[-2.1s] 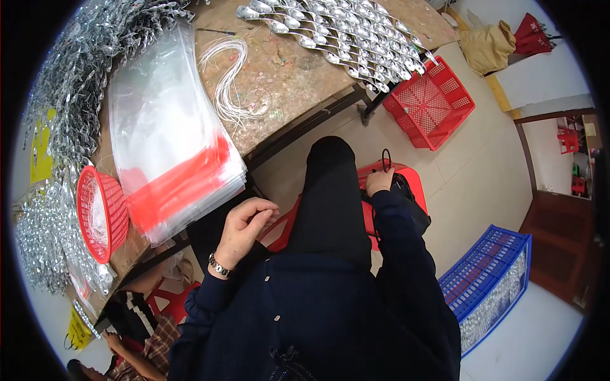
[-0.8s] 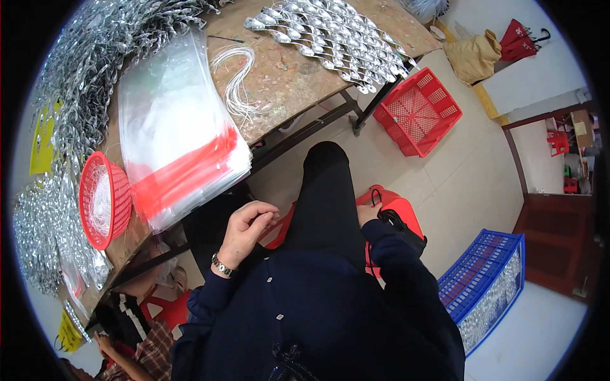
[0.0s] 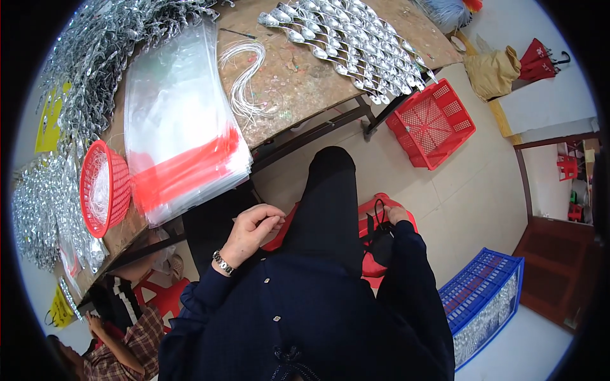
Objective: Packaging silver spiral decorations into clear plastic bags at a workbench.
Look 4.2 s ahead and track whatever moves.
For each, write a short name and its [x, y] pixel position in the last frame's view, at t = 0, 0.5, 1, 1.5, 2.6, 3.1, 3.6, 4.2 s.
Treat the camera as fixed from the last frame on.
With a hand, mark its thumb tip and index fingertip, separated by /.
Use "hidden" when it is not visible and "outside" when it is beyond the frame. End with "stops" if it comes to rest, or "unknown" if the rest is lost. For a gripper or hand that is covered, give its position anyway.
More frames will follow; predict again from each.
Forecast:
black pouch with cord: [380, 245] [381, 250] [379, 250] [394, 253] hidden hidden hidden hidden
left hand: [275, 218]/[282, 216] [273, 215]/[280, 214] [270, 216]/[277, 214] [280, 215]/[286, 213] [270, 220]/[276, 218] [260, 218]/[265, 214] [278, 214]/[281, 207] [287, 177]/[296, 177]
right hand: [384, 204]/[389, 210] [380, 216]/[386, 222] [378, 209]/[384, 207] [350, 223]/[349, 216] [359, 202]/[359, 199] [307, 176]/[308, 160] [301, 165]/[304, 150] [315, 146]/[317, 135]

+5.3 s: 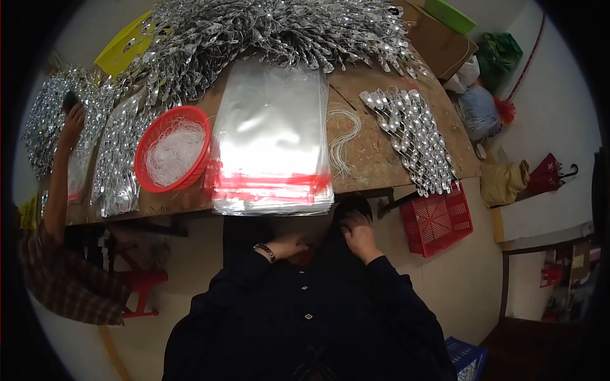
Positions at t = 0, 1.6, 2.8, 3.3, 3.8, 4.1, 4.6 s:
thin white string: hidden hidden [346, 135] [342, 150] [327, 173] [325, 175] [322, 179]
left hand: [309, 248]/[306, 239] [290, 168]/[297, 167] [332, 245]/[339, 246] [320, 172]/[335, 166] [310, 164]/[318, 165] [304, 169]/[309, 171] [314, 180]/[317, 179]
right hand: [344, 229]/[343, 222] [347, 145]/[347, 138] [351, 135]/[353, 133] [351, 147]/[351, 144] [342, 176]/[341, 173] [345, 178]/[343, 175] [335, 186]/[330, 171]

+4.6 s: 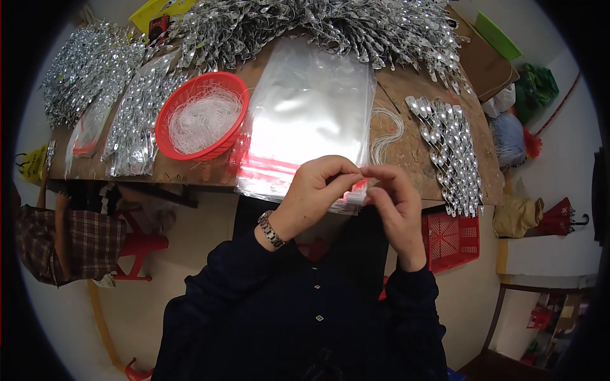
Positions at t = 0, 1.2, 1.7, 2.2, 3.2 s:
thin white string: [363, 178] [375, 190] stops
left hand: [355, 178]/[358, 177] [224, 42]/[222, 43] [217, 47]/[214, 49] [234, 42]/[228, 42] [203, 8]/[200, 5]
right hand: [374, 188]/[372, 171] [383, 184]/[383, 186] [381, 185]/[379, 187] stops

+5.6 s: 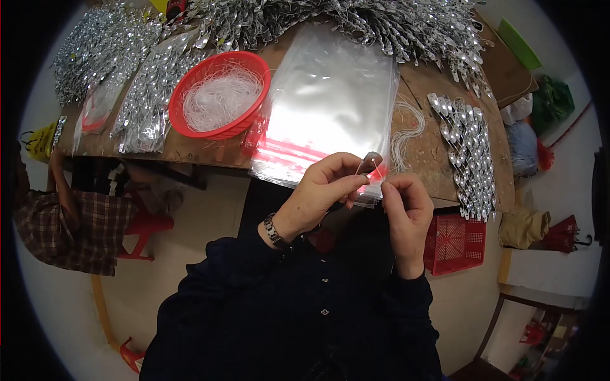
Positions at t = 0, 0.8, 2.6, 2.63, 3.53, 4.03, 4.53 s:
thin white string: [377, 171] [378, 173] [417, 211] [425, 214] [385, 189] [372, 181] [396, 198]
silver spiral decoration: [367, 173] [365, 174] [393, 231] [399, 234] [363, 100] [347, 103] [344, 106]
left hand: [362, 179]/[367, 169] [361, 182]/[366, 169] [400, 214]/[406, 216] [408, 216]/[415, 219] [371, 173]/[371, 166] [341, 142]/[336, 145] [336, 138]/[329, 141]

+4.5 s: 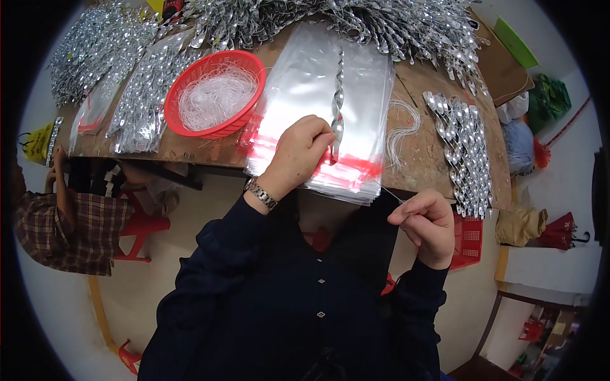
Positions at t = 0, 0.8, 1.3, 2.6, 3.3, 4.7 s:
thin white string: [391, 195] [361, 166] [354, 157] [357, 160] stops
left hand: [330, 136]/[324, 139] [342, 142]/[345, 149] [343, 149]/[351, 139] [352, 162]/[355, 165] [349, 159]/[354, 159] [350, 164]/[354, 165]
right hand: [409, 221]/[408, 211] [376, 173]/[376, 171] [360, 170]/[360, 156] [361, 171]/[359, 155] [351, 178]/[355, 155] [348, 179]/[353, 155]

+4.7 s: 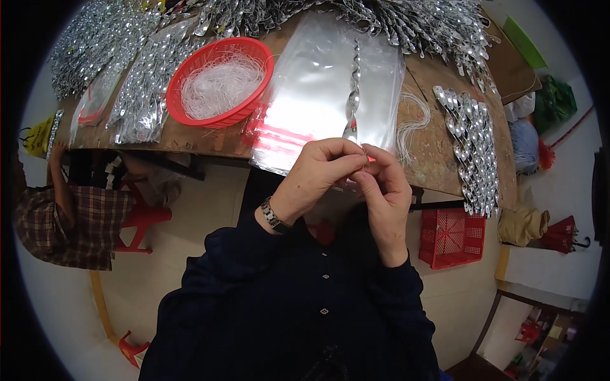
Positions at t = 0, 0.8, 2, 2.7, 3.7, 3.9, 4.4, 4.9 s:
thin white string: [365, 155] [373, 161] [377, 152] [370, 151] stops
right hand: [359, 173]/[365, 148] [387, 165]/[383, 140] [403, 154]/[401, 157] [377, 167]/[376, 163] [379, 159]/[378, 159] [376, 157]/[377, 157] [377, 157]/[376, 155] [379, 162]/[378, 159]

